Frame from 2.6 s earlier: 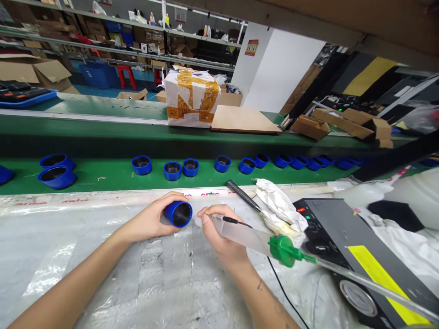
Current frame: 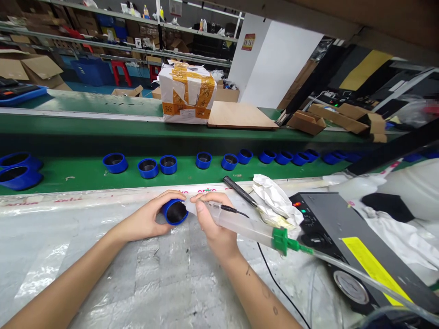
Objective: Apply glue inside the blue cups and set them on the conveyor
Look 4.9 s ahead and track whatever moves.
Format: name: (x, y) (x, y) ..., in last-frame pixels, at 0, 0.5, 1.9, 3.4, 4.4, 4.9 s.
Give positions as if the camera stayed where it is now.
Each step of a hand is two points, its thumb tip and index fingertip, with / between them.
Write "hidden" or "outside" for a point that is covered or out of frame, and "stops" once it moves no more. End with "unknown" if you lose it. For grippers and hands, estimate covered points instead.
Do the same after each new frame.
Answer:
glue syringe with green cap: (244, 226) (248, 229) (255, 228) (245, 227) stops
blue cup with black interior: (175, 212) (174, 210) (49, 161) (41, 164) stops
blue cup with black interior: (115, 163) (115, 163) (115, 163) (178, 212) stops
left hand: (170, 224)/(187, 200) (173, 223)/(183, 199) (81, 159)/(50, 157) (185, 224)/(193, 204) stops
right hand: (197, 202)/(200, 203) (205, 204)/(207, 200) (217, 202)/(217, 200) (205, 205)/(207, 203) (207, 208)/(208, 207) (204, 213)/(204, 215)

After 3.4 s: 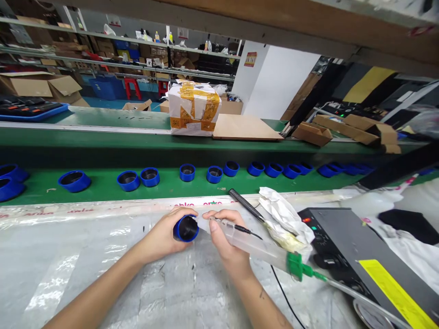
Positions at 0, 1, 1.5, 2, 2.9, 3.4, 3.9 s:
right hand: (211, 220)/(214, 218) (213, 222)/(215, 222) (211, 228)/(211, 230) (203, 234)/(203, 237) (196, 230)/(197, 228) (203, 221)/(206, 220) (215, 216)/(216, 217)

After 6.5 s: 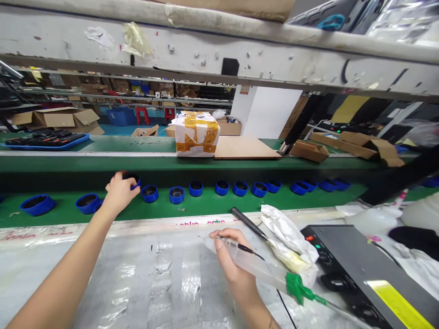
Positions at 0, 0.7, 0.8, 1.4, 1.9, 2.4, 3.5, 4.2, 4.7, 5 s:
glue syringe with green cap: (255, 264) (254, 271) (254, 271) (257, 265) (254, 267) (253, 269) (248, 263) (255, 255) (246, 265) (241, 268)
blue cup with black interior: (132, 181) (191, 248) (192, 248) (193, 248) (192, 249) (191, 248) (192, 251) stops
left hand: (139, 185)/(136, 189) (198, 262)/(203, 238) (198, 262)/(204, 240) (198, 261)/(202, 238) (198, 260)/(202, 238) (200, 261)/(203, 240) (198, 263)/(205, 241) (196, 261)/(204, 238) (199, 261)/(205, 240) (200, 263)/(205, 241)
right hand: (218, 238)/(217, 237) (211, 244)/(212, 241) (210, 245)/(212, 241) (216, 242)/(216, 241) (213, 248)/(213, 251) (208, 256)/(208, 258) (201, 245)/(202, 244) (213, 234)/(215, 235) (201, 244)/(202, 242) (197, 251)/(197, 251)

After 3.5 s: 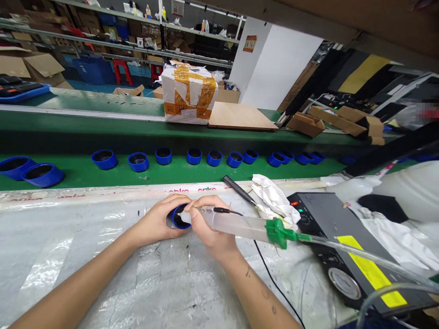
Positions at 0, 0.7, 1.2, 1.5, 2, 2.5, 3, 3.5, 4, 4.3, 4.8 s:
glue syringe with green cap: (239, 226) (247, 219) (237, 228) (232, 231) (256, 220) (256, 217) (259, 222) (253, 228) (249, 229) (251, 230) (250, 233)
blue cup with black interior: (178, 217) (187, 216) (184, 218) (184, 217) (167, 197) (106, 180) (59, 166) stops
blue cup with black interior: (139, 162) (139, 162) (139, 162) (139, 162) (139, 162) (139, 162) (144, 172) (181, 208) (182, 210) stops
left hand: (187, 226)/(194, 206) (185, 224)/(193, 204) (188, 225)/(195, 206) (188, 226)/(194, 207) (174, 209)/(178, 189) unknown
right hand: (190, 211)/(192, 210) (204, 199)/(206, 201) (190, 209)/(191, 207) (186, 216)/(186, 217) (212, 203)/(217, 196) (216, 199)/(216, 198) (215, 203)/(216, 200) (207, 205)/(208, 202) (203, 207)/(205, 205) (204, 208)/(205, 206) (206, 210)/(205, 211)

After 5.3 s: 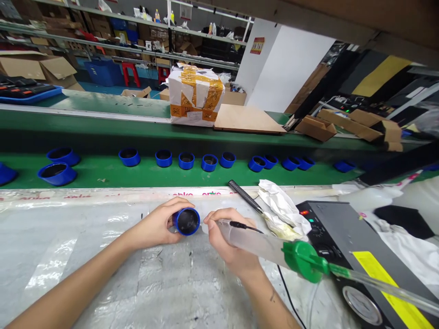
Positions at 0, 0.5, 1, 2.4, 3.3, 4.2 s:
glue syringe with green cap: (255, 242) (252, 241) (244, 240) (255, 239) (266, 237) (265, 239)
blue cup with black interior: (187, 221) (186, 221) (185, 222) (190, 226) (96, 166) (75, 167)
blue cup with black interior: (164, 157) (164, 157) (164, 157) (164, 157) (164, 157) (185, 215)
left hand: (183, 233)/(197, 213) (184, 233)/(197, 213) (181, 234)/(197, 213) (180, 234)/(200, 212) (108, 168)/(81, 154) (184, 223)/(186, 194)
right hand: (209, 221)/(209, 225) (203, 227)/(204, 229) (196, 229)/(196, 231) (205, 212)/(206, 212) (220, 208)/(220, 205) (219, 210)/(222, 208)

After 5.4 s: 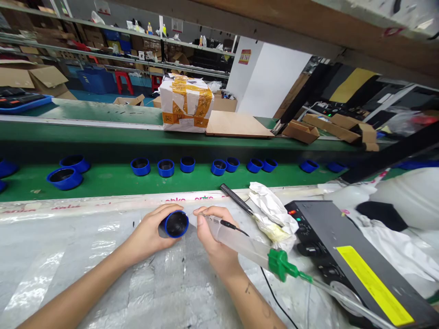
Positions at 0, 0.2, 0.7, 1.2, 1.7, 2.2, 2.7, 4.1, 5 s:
glue syringe with green cap: (241, 243) (237, 241) (238, 237) (242, 238) (239, 238) (234, 240) (230, 242) (241, 239) (250, 238)
blue cup with black interior: (174, 224) (174, 224) (174, 224) (175, 224) (174, 225) (174, 225) (173, 225) (175, 225) (74, 175)
left hand: (179, 231)/(184, 210) (179, 231)/(184, 210) (179, 231)/(184, 211) (179, 230)/(184, 211) (179, 232)/(184, 211) (181, 233)/(185, 212) (175, 234)/(185, 212) (179, 232)/(186, 212) (101, 177)/(95, 166)
right hand: (198, 217)/(201, 216) (196, 217)/(199, 215) (200, 217)/(201, 217) (199, 217)/(201, 216) (198, 222)/(199, 224) (192, 229)/(192, 231) (185, 229)/(185, 230) (196, 214)/(199, 214) (208, 212)/(208, 210)

